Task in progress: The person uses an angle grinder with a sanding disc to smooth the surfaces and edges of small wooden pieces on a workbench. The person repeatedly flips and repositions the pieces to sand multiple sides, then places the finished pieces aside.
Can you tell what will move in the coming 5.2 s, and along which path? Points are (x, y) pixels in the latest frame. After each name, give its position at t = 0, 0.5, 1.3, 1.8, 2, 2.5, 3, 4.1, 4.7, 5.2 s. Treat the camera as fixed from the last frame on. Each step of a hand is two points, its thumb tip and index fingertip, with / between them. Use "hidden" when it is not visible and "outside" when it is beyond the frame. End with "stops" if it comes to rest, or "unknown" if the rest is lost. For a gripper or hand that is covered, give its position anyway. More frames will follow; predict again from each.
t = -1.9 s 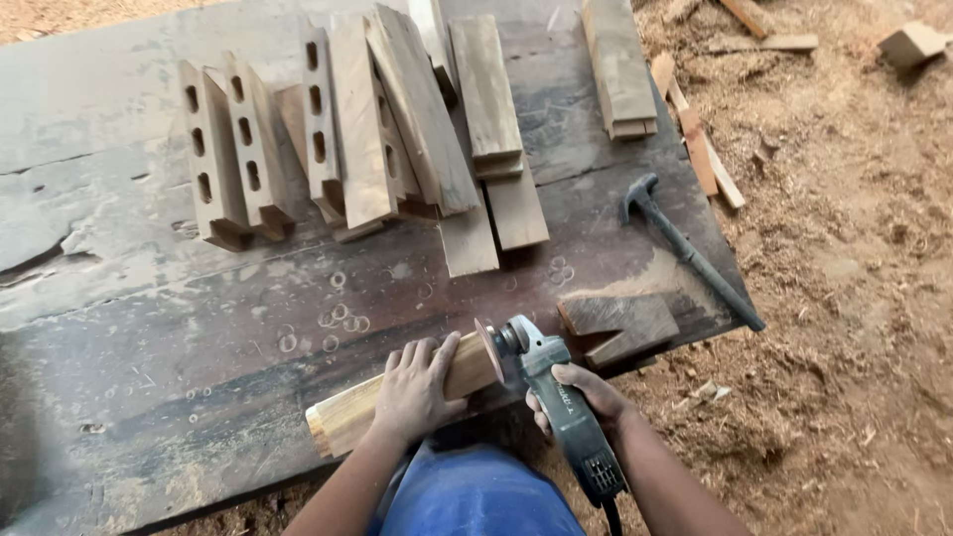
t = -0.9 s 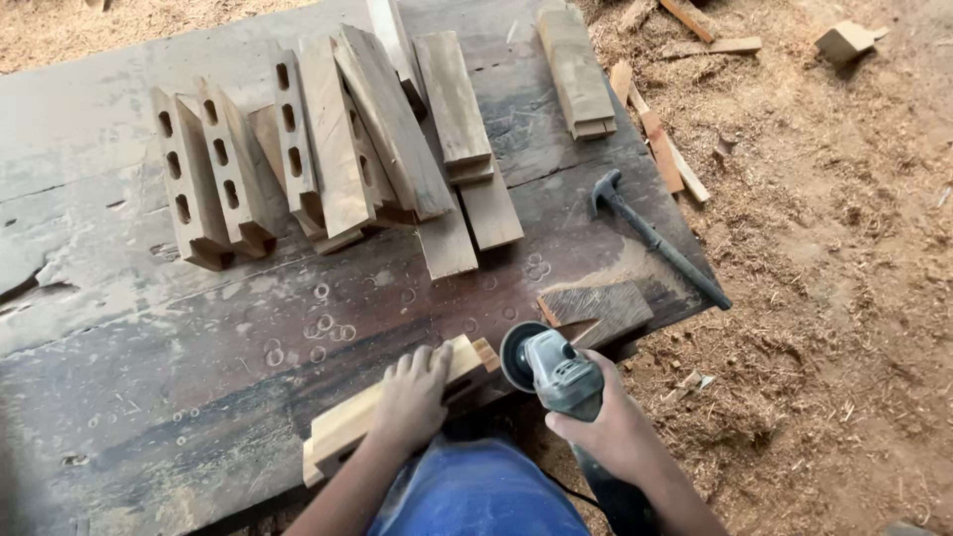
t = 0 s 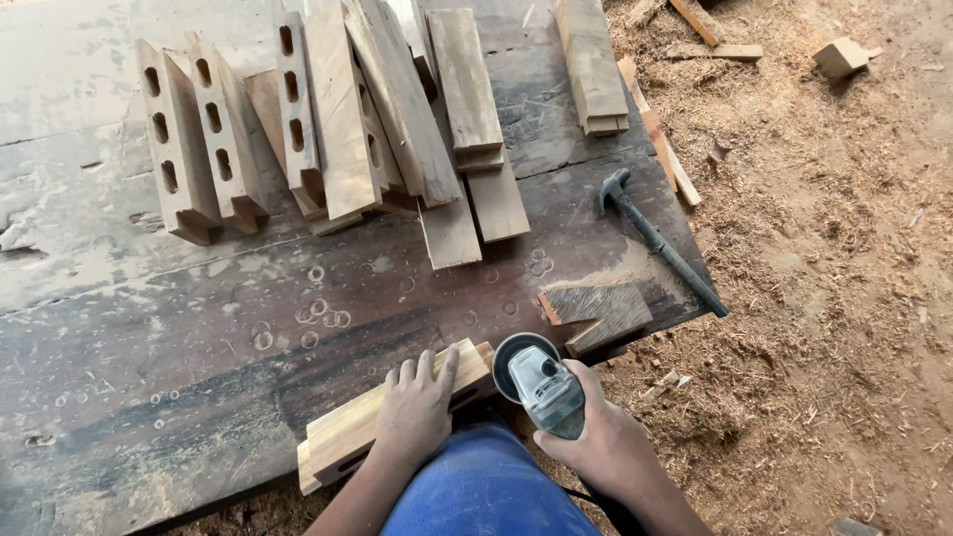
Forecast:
angle grinder: (560, 408) (564, 406) (566, 398) (578, 382) (558, 374) (541, 362) (540, 359) (559, 361) (576, 332) (637, 339)
slotted wooden piece with pale stripe: (393, 412) (395, 412) (397, 410) (385, 385) (384, 382) (375, 377) (376, 374) (376, 384) outside outside
slotted wooden piece with swirled grain: (340, 116) (340, 116) (340, 116) (340, 116) (340, 116) (340, 116) (340, 116) (340, 116) (340, 116) (352, 138)
left hand: (436, 403)/(449, 343) (433, 403)/(450, 342) (432, 400)/(453, 341) (464, 384)/(438, 339) (469, 379)/(430, 344) (460, 374)/(428, 337) (459, 374)/(428, 339) (465, 382)/(435, 353) outside (389, 210)/(332, 221)
right hand: (537, 438)/(572, 355) (542, 435)/(578, 355) (546, 429)/(580, 347) (555, 412)/(602, 339) (532, 405)/(577, 328) (516, 392)/(558, 314) (517, 391)/(552, 312) (536, 383)/(577, 318) (550, 344)/(575, 307) (609, 328)/(641, 305)

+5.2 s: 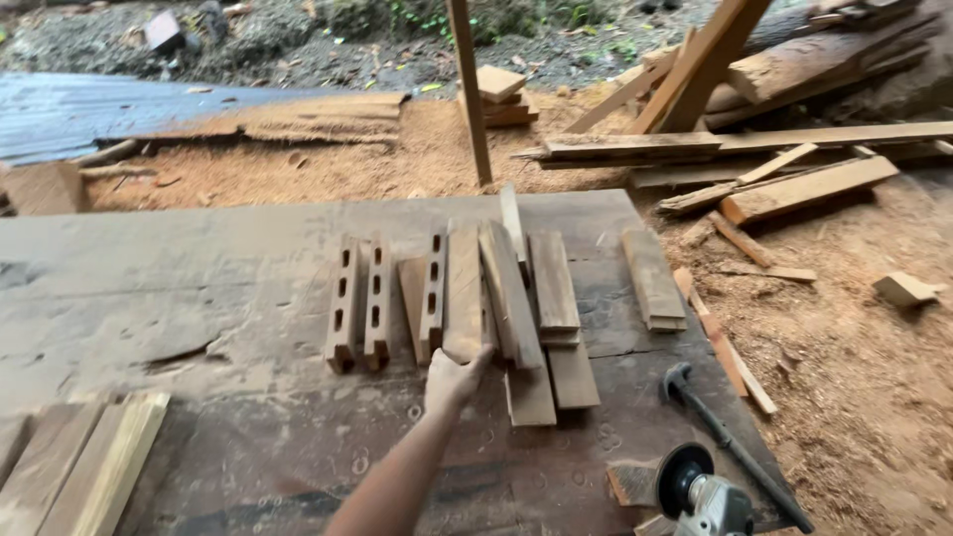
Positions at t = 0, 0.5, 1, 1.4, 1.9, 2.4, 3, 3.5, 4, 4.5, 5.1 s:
angle grinder: (715, 509) outside outside (649, 532) (573, 518) (495, 531) (598, 513) (499, 514) (496, 515) (492, 519) (608, 513)
slotted wooden piece with swirled grain: (465, 290) (438, 462) (509, 483) (493, 486) (557, 489) (582, 501) (557, 501) (573, 498) (586, 500) (580, 503) (565, 504)
left hand: (490, 347)/(442, 350) outside/(390, 498) outside/(456, 460) (414, 481)/(414, 476) (412, 488)/(459, 491) (404, 485)/(456, 490) (402, 484)/(448, 489) (400, 491)/(453, 491) stops
right hand: (683, 491)/(717, 473) outside/(760, 530) outside outside/(663, 487) outside/(597, 481) outside/(515, 487) (576, 534)/(628, 486) outside/(523, 479) outside/(517, 480) outside/(515, 478) (577, 523)/(636, 484)

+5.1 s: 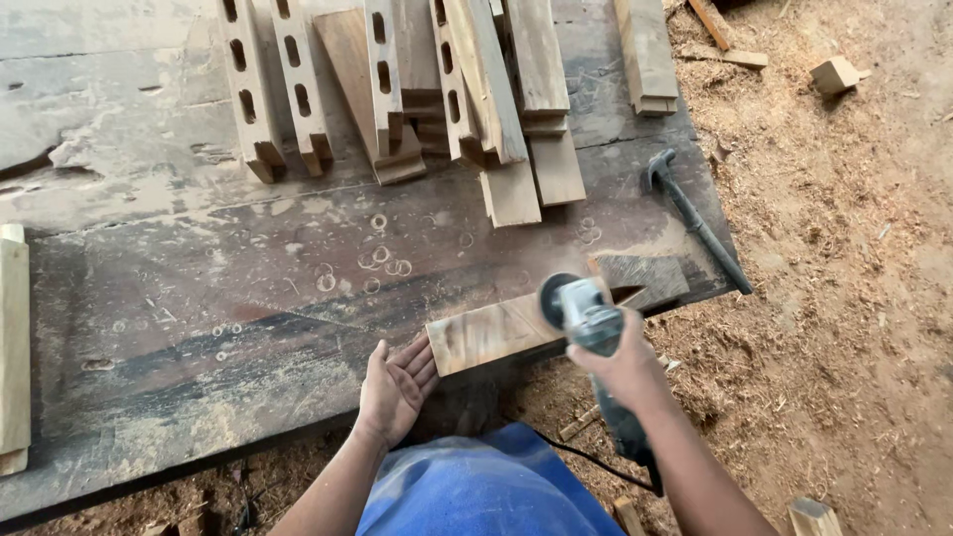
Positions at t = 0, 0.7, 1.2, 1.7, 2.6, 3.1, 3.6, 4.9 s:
angle grinder: (599, 339) (531, 352) (566, 343) (601, 332) (566, 343) (639, 334) (626, 327) (486, 382)
right hand: (572, 351)/(622, 311) (512, 381)/(548, 316) (545, 370)/(586, 309) (580, 353)/(622, 303) (547, 369)/(586, 320) (612, 350)/(659, 317) (601, 343)/(647, 310) (471, 418)/(509, 350)

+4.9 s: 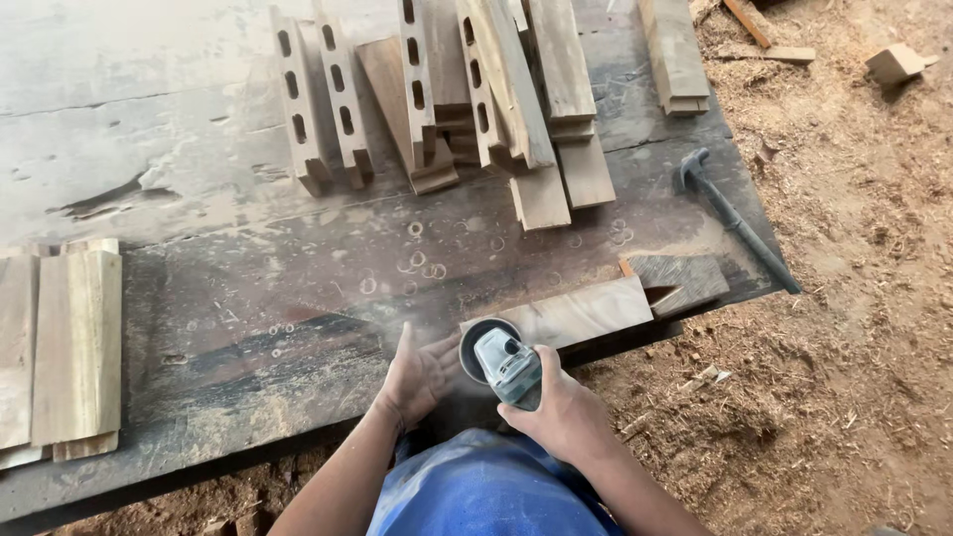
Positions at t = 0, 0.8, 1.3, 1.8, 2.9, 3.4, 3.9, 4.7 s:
angle grinder: (517, 378) hidden hidden hidden (601, 352) (672, 347) (596, 348) (590, 353)
slotted wooden piece with swirled grain: (557, 320) hidden hidden (476, 333) (557, 333) (556, 328) (554, 330) (545, 326)
left hand: (404, 321)/(466, 337) (332, 350)/(405, 355) unknown
right hand: (503, 413)/(539, 348) (381, 369)/(419, 304) unknown

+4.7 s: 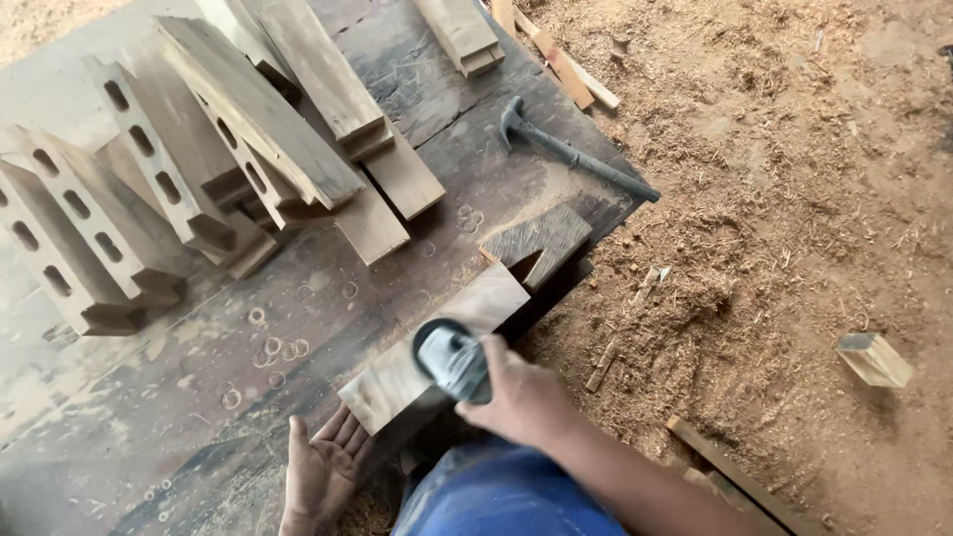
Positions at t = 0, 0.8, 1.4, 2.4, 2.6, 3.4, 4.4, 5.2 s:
angle grinder: (465, 369) (622, 354) (546, 330) (488, 361) (513, 339) (576, 314) (430, 392) (592, 299)
slotted wooden piece with swirled grain: (435, 347) (431, 365) (462, 334) (469, 323) (473, 322) (469, 320) (477, 312) (469, 317)
left hand: (289, 416)/(354, 404) (358, 434)/(344, 417) (413, 395)/(384, 355) (393, 399)/(385, 351) (395, 399)/(388, 349) (410, 389)/(391, 346) (404, 401)/(391, 350) (412, 392)/(392, 348)
right hand: (466, 406)/(492, 341) (597, 369)/(634, 313) (520, 356)/(548, 274) (475, 403)/(499, 317) (500, 379)/(528, 296) (553, 345)/(594, 280) (425, 437)/(448, 344) (558, 327)/(606, 262)

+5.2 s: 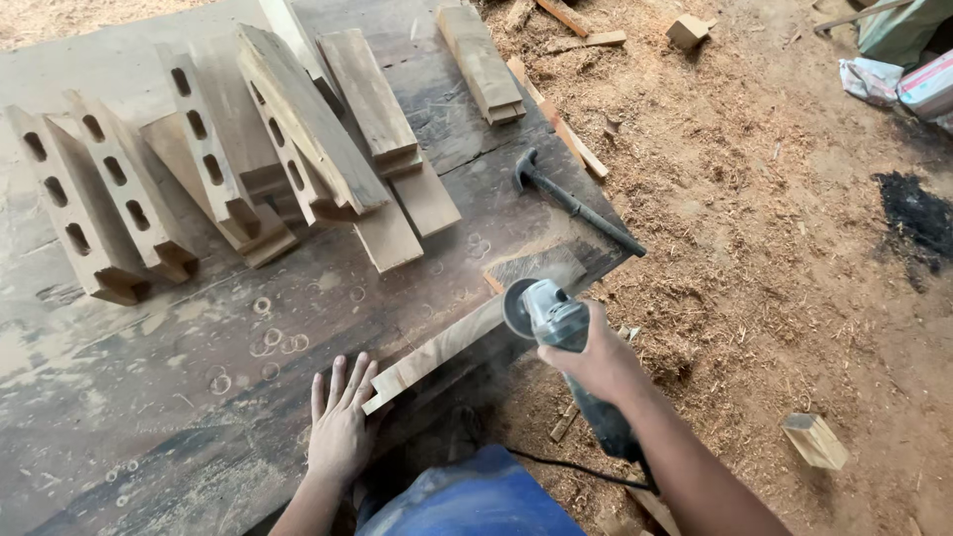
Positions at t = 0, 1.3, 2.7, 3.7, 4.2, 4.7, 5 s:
angle grinder: (569, 337) (625, 337) (613, 305) (364, 415) (488, 324) (601, 316) (580, 352)
slotted wooden piece with swirled grain: (450, 342) (453, 353) (457, 360) (423, 349) (410, 364) (400, 372) (366, 383)
left hand: (383, 410)/(371, 364) (393, 403)/(374, 355) (378, 405)/(387, 369) (379, 420)/(372, 393) (375, 422)/(367, 397) (332, 414)/(341, 403) (258, 424)/(295, 432)
right hand: (537, 358)/(584, 306) (589, 337)/(630, 302) (588, 330)/(618, 282) (366, 463)/(362, 368) (473, 360)/(490, 290) (575, 319)/(608, 278) (561, 366)/(592, 319)

